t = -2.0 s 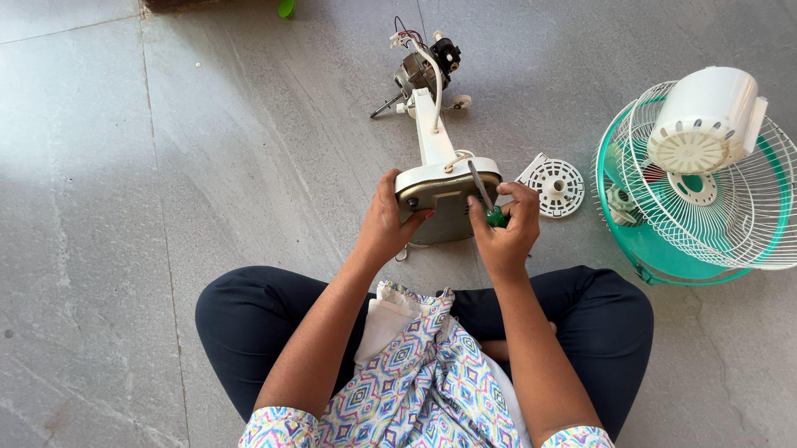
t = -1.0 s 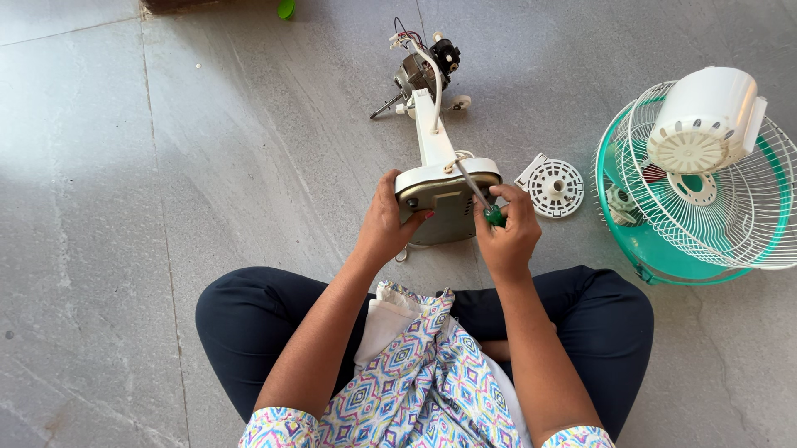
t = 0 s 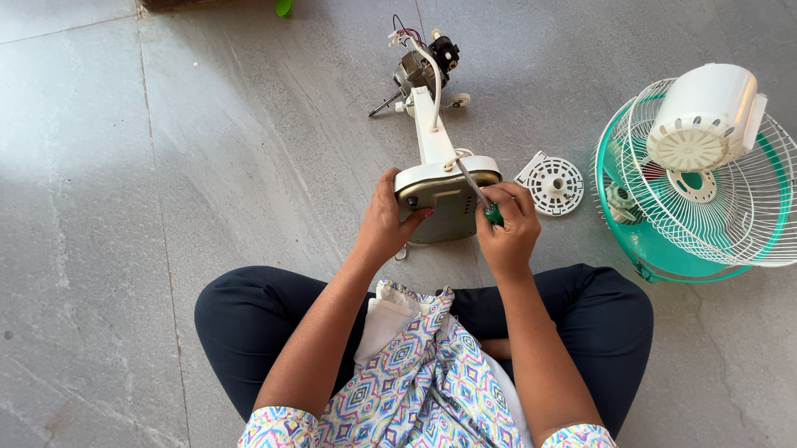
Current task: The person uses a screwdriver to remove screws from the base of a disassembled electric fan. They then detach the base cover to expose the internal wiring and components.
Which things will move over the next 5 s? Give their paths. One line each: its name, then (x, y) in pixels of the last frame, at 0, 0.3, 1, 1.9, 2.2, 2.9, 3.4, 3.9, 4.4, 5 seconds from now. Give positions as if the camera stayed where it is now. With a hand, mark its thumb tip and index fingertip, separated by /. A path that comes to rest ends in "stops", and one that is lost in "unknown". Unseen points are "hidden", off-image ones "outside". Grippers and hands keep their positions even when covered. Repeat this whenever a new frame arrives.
green-handled screwdriver: (489, 208) (494, 210) (522, 213) (528, 233) (561, 237) (459, 267) (455, 266) (448, 269) (451, 266) (425, 275)
black rubber foot with screw: (491, 189) (491, 187) (505, 204) (527, 218) (534, 222) stops
right hand: (478, 198)/(484, 192) (475, 197)/(496, 192) (502, 215)/(508, 201) (516, 247)/(530, 233) (554, 251)/(557, 227) (454, 278)/(457, 259) (450, 275)/(451, 260) (445, 276)/(447, 253) (452, 284)/(450, 254) (424, 290)/(423, 265)

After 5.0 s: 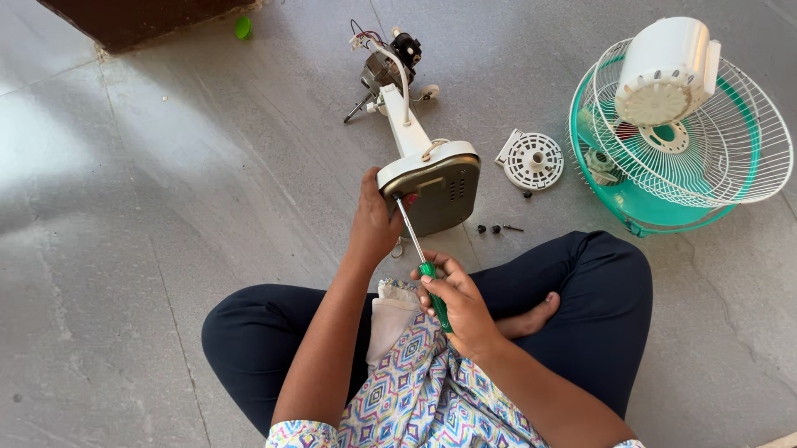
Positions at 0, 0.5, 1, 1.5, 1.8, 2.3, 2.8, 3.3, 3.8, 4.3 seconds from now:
green-handled screwdriver: (426, 266) (425, 269) (425, 268) (427, 267) (426, 268) (429, 264) (427, 267) (442, 261) (431, 268) (431, 268)
right hand: (428, 281)/(422, 257) (425, 276)/(412, 264) (428, 272)/(414, 266) (423, 270)/(413, 267) (419, 275)/(415, 264) (436, 259)/(416, 266) (419, 269)/(410, 269) (436, 264)/(440, 245) (433, 266)/(414, 258) (417, 272)/(418, 248)

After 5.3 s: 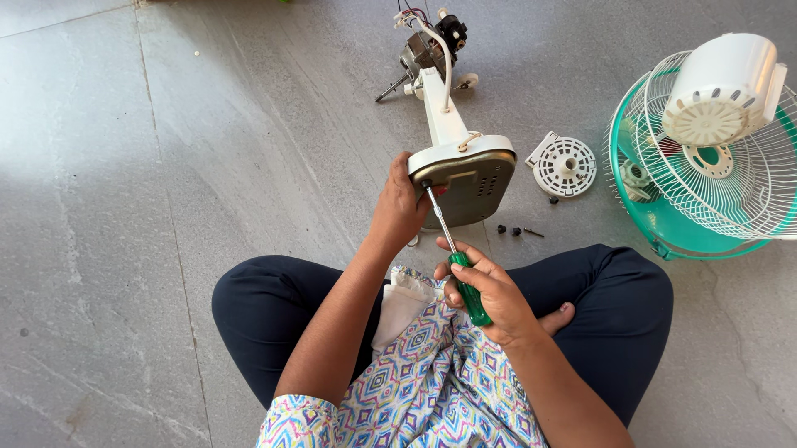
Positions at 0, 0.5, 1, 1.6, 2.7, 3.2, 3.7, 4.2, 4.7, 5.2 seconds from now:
green-handled screwdriver: (456, 255) (458, 254) (447, 257) (446, 255) (442, 264) (458, 257) (439, 261) (450, 258) (465, 252) (516, 235)
left hand: (431, 193)/(405, 151) (429, 191)/(406, 151) (430, 189)/(404, 153) (429, 189)/(403, 153) (432, 191)/(404, 154) (434, 194)/(403, 155) (433, 194)/(406, 155) (433, 193)/(405, 153) (437, 193)/(402, 153) (429, 188)/(421, 184)
right hand: (456, 266)/(440, 244) (467, 247)/(438, 238) (447, 257)/(425, 246) (448, 254)/(427, 249) (441, 274)/(444, 240) (456, 269)/(466, 233) (445, 265)/(435, 255) (438, 264)/(444, 244) (456, 260)/(462, 240) (503, 241)/(510, 222)

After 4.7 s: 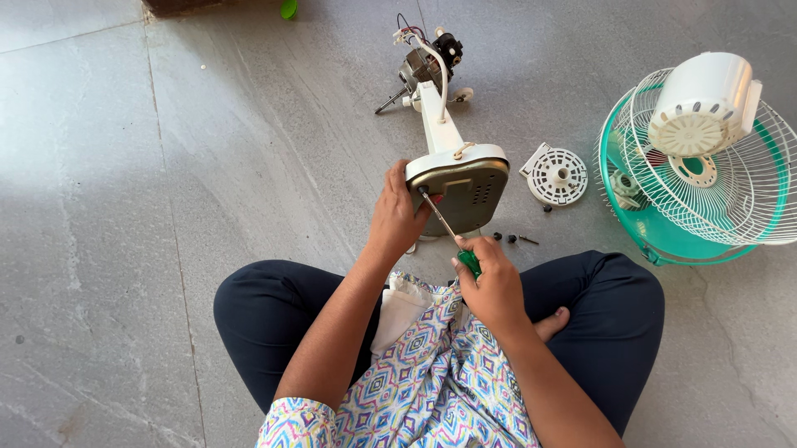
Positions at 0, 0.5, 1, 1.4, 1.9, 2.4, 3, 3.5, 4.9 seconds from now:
green-handled screwdriver: (463, 254) (512, 238) (556, 221) (535, 223) (531, 217) (525, 225) (525, 224) (526, 220) (520, 218)
left hand: (435, 198)/(402, 159) (428, 192)/(421, 188) (428, 195)/(426, 191) (434, 193)/(423, 198) (433, 195)/(424, 193) (441, 197)/(424, 195) (440, 197)/(427, 195) (435, 197)/(426, 192) (422, 201)/(431, 188)
right hand: (454, 262)/(460, 243) (500, 243)/(506, 226) (540, 223)/(551, 208) (523, 225)/(535, 211) (525, 224)/(530, 210) (524, 234)/(524, 221) (522, 232)/(524, 222) (527, 231)/(528, 219) (504, 219)/(516, 204)

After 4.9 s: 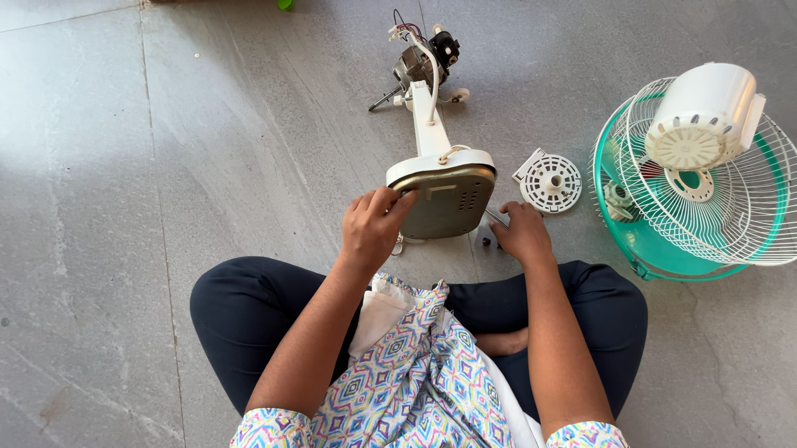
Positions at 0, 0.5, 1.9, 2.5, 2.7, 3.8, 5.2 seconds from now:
green-handled screwdriver: (506, 225) (535, 256) stops
left hand: (403, 204)/(412, 191) (406, 206)/(410, 192) (418, 198)/(402, 192) (410, 201)/(415, 192) (420, 198)/(408, 197) stops
right hand: (491, 225)/(504, 210) (492, 219)/(501, 205) (465, 226)/(481, 213) (466, 225)/(482, 217) stops

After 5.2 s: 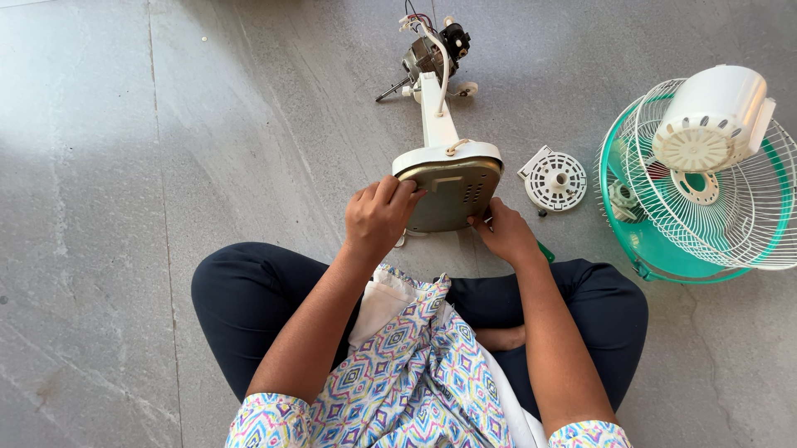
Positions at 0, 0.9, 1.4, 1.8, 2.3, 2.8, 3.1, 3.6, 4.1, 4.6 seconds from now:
white fan stand with motor: (440, 132) (442, 130) (446, 131) (447, 133) (447, 133) (447, 133) (447, 133) (447, 133) (440, 128) (413, 128)
metal base cover plate: (450, 195) (450, 194) (449, 198) (451, 204) (478, 227) (505, 276) (504, 281) (488, 281) (485, 282) (492, 268)
black rubber foot with screw: (413, 187) (383, 188) hidden hidden hidden hidden hidden hidden hidden hidden
left hand: (422, 190)/(407, 185) (392, 185)/(393, 187) (428, 215)/(393, 188) (432, 220)/(400, 200) (442, 237)/(424, 222) (479, 318)/(472, 310) (480, 319)/(472, 310) (428, 208)/(419, 199) (400, 170)/(392, 156) (359, 155)/(359, 145)
right hand: (471, 219)/(485, 215) (463, 222)/(491, 197) (460, 228)/(484, 202) (453, 242)/(479, 214) (482, 249)/(493, 235) (527, 249)/(512, 240) (538, 273)/(521, 253) (539, 289)/(521, 267) (539, 291)/(526, 270) (555, 287)/(543, 270)

